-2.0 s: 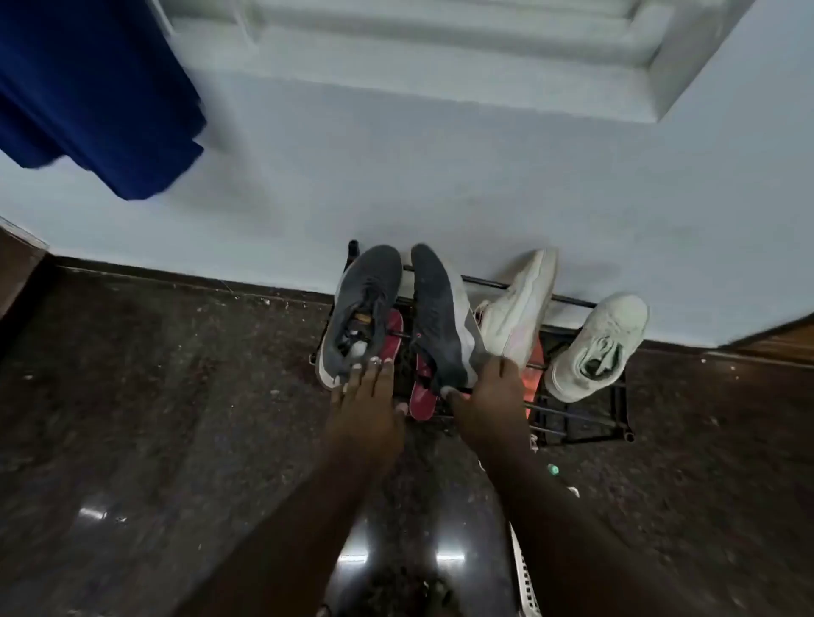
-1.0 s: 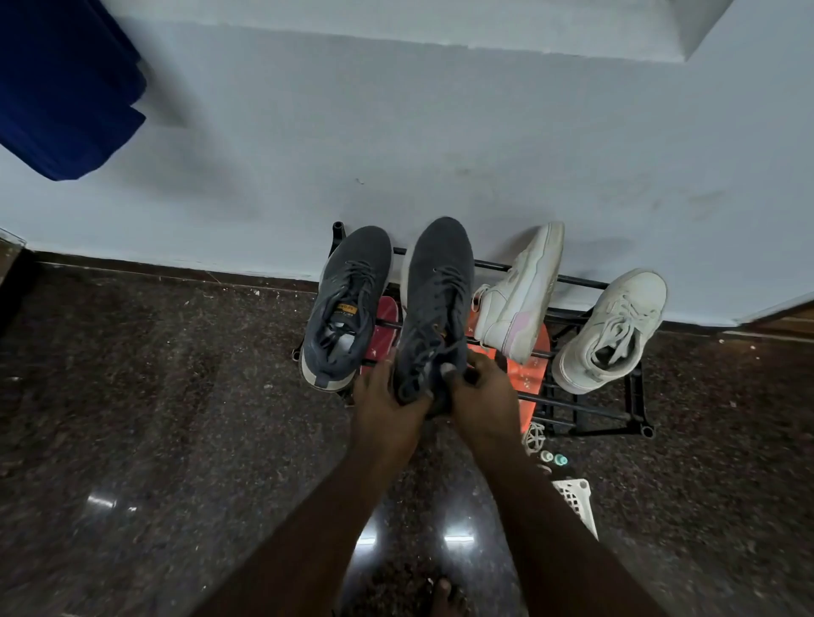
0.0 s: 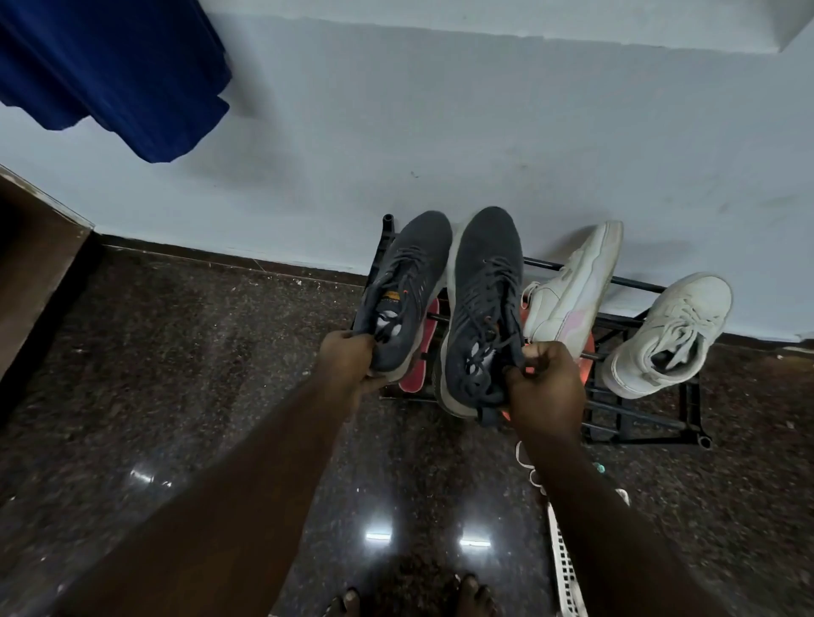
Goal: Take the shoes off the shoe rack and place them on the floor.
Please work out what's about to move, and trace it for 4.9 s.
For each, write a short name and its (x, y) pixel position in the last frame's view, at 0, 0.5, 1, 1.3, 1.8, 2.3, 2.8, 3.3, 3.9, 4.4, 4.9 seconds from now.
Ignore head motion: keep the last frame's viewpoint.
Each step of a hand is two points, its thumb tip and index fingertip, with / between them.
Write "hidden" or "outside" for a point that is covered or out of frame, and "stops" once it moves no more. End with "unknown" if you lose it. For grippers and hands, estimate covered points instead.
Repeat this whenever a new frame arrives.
dark gray sneaker: (406, 293) (368, 311) (315, 495) (330, 513) (359, 468) (379, 437) (386, 428) (384, 417) stops
dark gray sneaker: (483, 313) (431, 333) (349, 540) (358, 539) (385, 488) (407, 457) (414, 447) (430, 449) stops
left hand: (373, 347)/(377, 339) (341, 404)/(333, 377) (271, 594)/(270, 562) (303, 576)/(295, 557) (338, 513)/(339, 508) (359, 495)/(360, 477) (365, 486)/(364, 462) (365, 495)/(349, 466) (414, 477)/(400, 423) (538, 375)/(523, 354) (565, 339)/(551, 336)
right hand: (509, 366)/(519, 360) (427, 408)/(451, 374) (355, 612)/(368, 562) (363, 593)/(370, 558) (394, 528)/(392, 504) (416, 503)/(418, 479) (424, 496)/(429, 468) (412, 504)/(423, 478) (415, 487)/(445, 443) (670, 386)/(685, 391) (652, 363)/(655, 366)

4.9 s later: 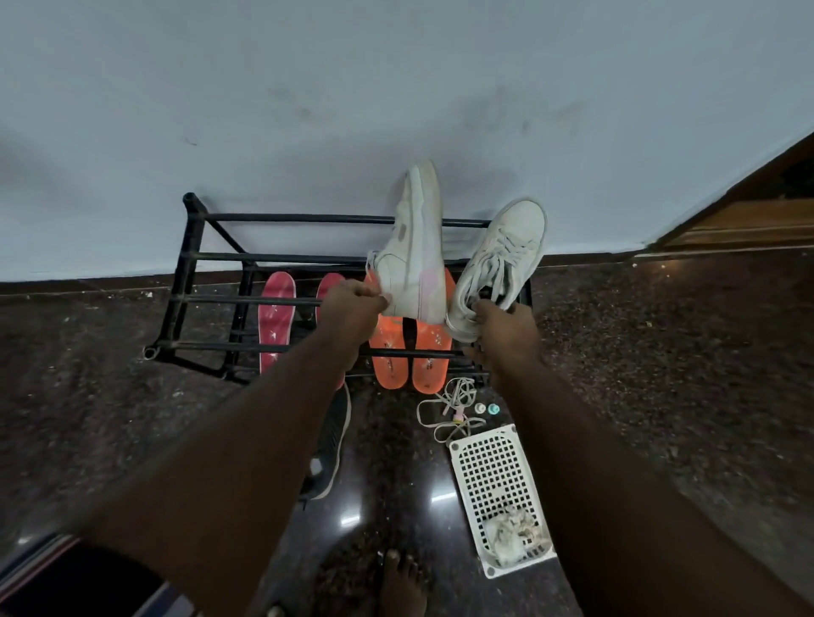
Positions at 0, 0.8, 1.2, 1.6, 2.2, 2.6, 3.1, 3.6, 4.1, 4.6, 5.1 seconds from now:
white sneaker: (413, 247) (407, 263) (402, 271) (320, 415) (342, 512) (360, 442) (363, 416) (364, 425) stops
white sneaker: (499, 268) (496, 266) (474, 273) (399, 405) (394, 500) (400, 431) (397, 414) (393, 443) stops
pink insole: (331, 295) (331, 295) (331, 295) (331, 295) (331, 295) (331, 295) (331, 295) (331, 295) (331, 295) (342, 317) (342, 308)
left hand: (389, 297)/(376, 296) (392, 295)/(371, 299) (384, 324)/(377, 314) (285, 526)/(287, 486) (334, 558)/(331, 559) (353, 482)/(354, 477) (362, 464)/(357, 449) (325, 475)/(319, 465) (262, 437)/(262, 422) (273, 376)/(273, 380) (282, 383)/(282, 375)
right hand: (472, 302)/(482, 304) (472, 303)/(486, 291) (454, 328)/(472, 292) (367, 516)/(413, 449) (396, 548)/(390, 529) (406, 467)/(406, 455) (399, 452)/(403, 427) (369, 476)/(370, 467) (325, 426)/(326, 425) (327, 380)/(341, 378) (330, 382)/(328, 380)

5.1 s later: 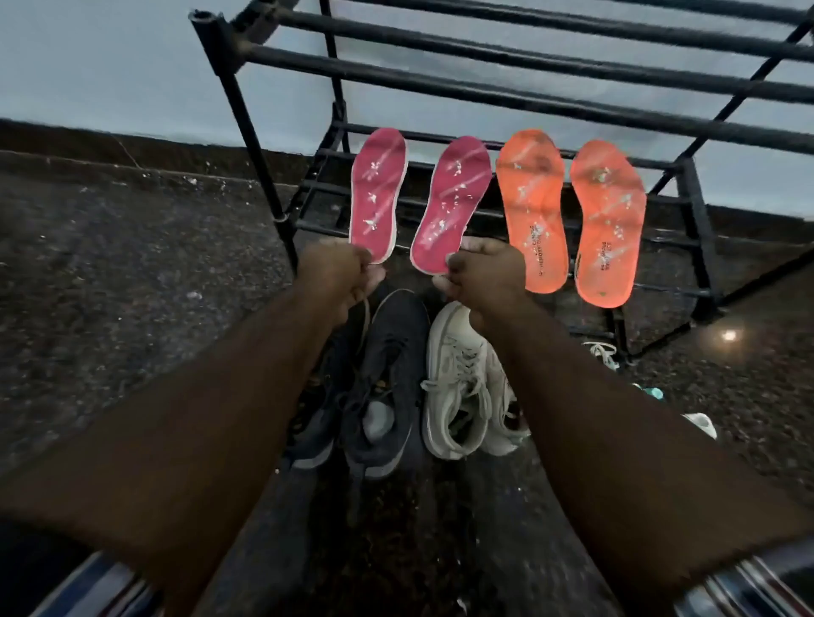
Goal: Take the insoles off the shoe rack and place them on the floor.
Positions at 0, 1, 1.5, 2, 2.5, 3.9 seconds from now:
pink insole: (376, 195) outside outside outside outside outside
pink insole: (452, 205) (467, 526) (419, 514) (419, 525) (411, 533) (411, 533)
orange insole: (607, 223) (607, 223) (607, 223) (607, 223) (607, 223) (602, 254)
left hand: (366, 261)/(366, 252) outside outside outside outside/(438, 603) (539, 286)/(527, 281)
right hand: (446, 266)/(447, 255) outside outside outside (497, 591)/(495, 588) (618, 324)/(621, 321)

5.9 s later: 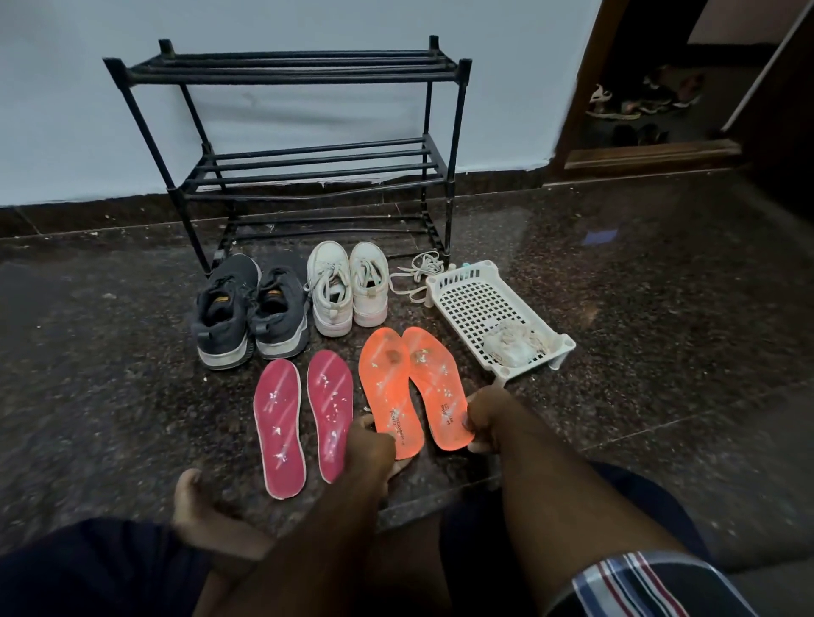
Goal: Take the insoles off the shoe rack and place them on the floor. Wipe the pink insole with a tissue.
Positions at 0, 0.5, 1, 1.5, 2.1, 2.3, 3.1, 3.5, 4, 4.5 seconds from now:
pink insole: (280, 426) (280, 426) (280, 426) (280, 426) (280, 426) (280, 426) (281, 425) (272, 411) (311, 384) (330, 370)
orange insole: (389, 392) (384, 399) (379, 406) stops
crumpled white tissue: hidden hidden hidden (510, 336) (479, 315) (427, 330) (408, 352) (418, 344) (382, 316) (341, 314)

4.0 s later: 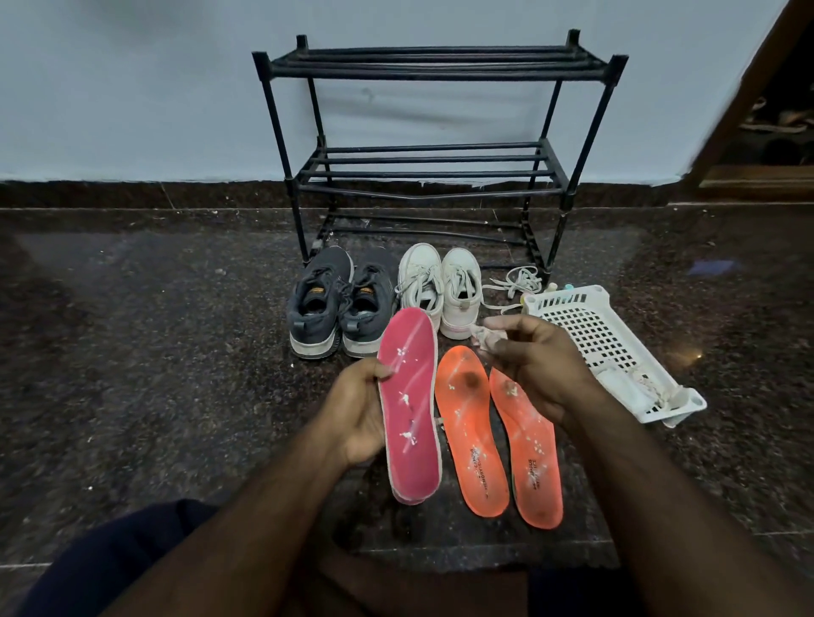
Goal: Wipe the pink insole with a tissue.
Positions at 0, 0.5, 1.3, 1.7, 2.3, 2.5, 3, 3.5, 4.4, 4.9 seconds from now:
pink insole: (410, 405) (433, 400) (435, 402) (430, 397) (424, 389) (425, 382) (416, 370) (402, 354) (396, 350) (397, 344)
crumpled white tissue: (486, 337) (441, 327) (432, 358) (431, 353) (419, 367) (421, 363) (406, 383) (408, 385) (410, 375) (409, 383)
left hand: (400, 375)/(424, 376) (408, 333)/(456, 352) (404, 337)/(459, 351) (407, 335)/(455, 346) (398, 329)/(446, 344) (413, 333)/(452, 348) (386, 329)/(437, 348) (369, 323)/(420, 336) (388, 320)/(428, 332) (374, 324)/(436, 346)
right hand: (486, 348)/(482, 327) (452, 328)/(442, 318) (433, 352)/(427, 350) (430, 352)/(425, 347) (426, 366)/(413, 358) (429, 360)/(418, 350) (408, 384)/(401, 383) (416, 383)/(401, 376) (413, 375)/(399, 358) (415, 386)/(407, 385)

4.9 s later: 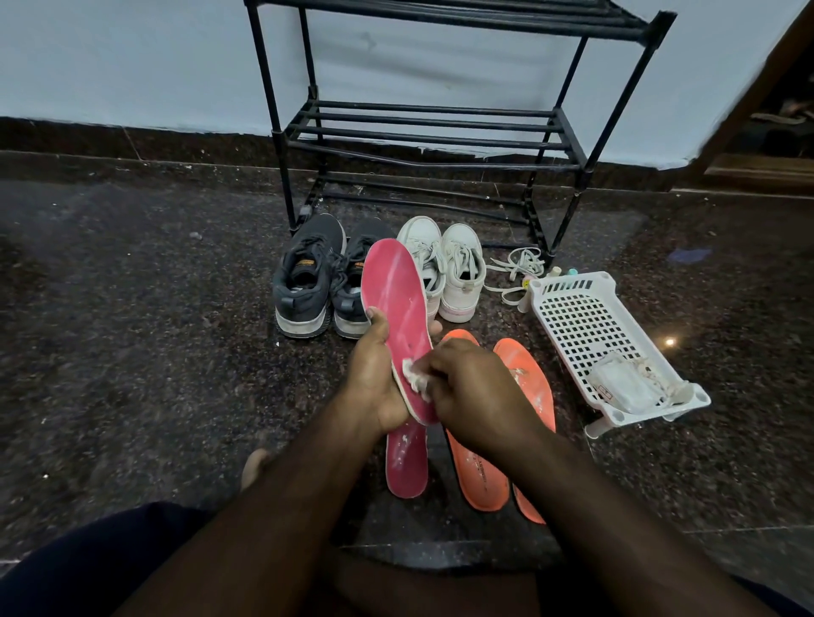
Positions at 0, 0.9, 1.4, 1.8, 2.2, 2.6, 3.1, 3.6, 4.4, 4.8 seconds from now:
pink insole: (401, 329) (411, 332) (412, 339) (421, 341) (422, 343) (415, 337) (415, 337) (423, 346) (441, 364) (441, 364)
crumpled white tissue: (415, 375) (428, 347) (440, 340) (418, 357) (426, 357) (431, 350) (423, 365) (420, 357) (425, 366) (438, 349)
left hand: (375, 307)/(444, 334) (388, 309)/(450, 331) (391, 312)/(435, 326) (405, 321)/(443, 337) (405, 323)/(440, 339) (398, 318)/(439, 332) (398, 317)/(439, 332) (404, 320)/(446, 332) (422, 339)/(453, 352) (420, 333)/(461, 341)
right hand: (422, 379)/(412, 377) (431, 356)/(423, 347) (448, 345)/(442, 338) (430, 369)/(421, 365) (441, 361)/(425, 356) (444, 360)/(430, 353) (431, 371)/(415, 364) (434, 369)/(417, 366) (434, 370)/(424, 360) (452, 351)/(437, 340)

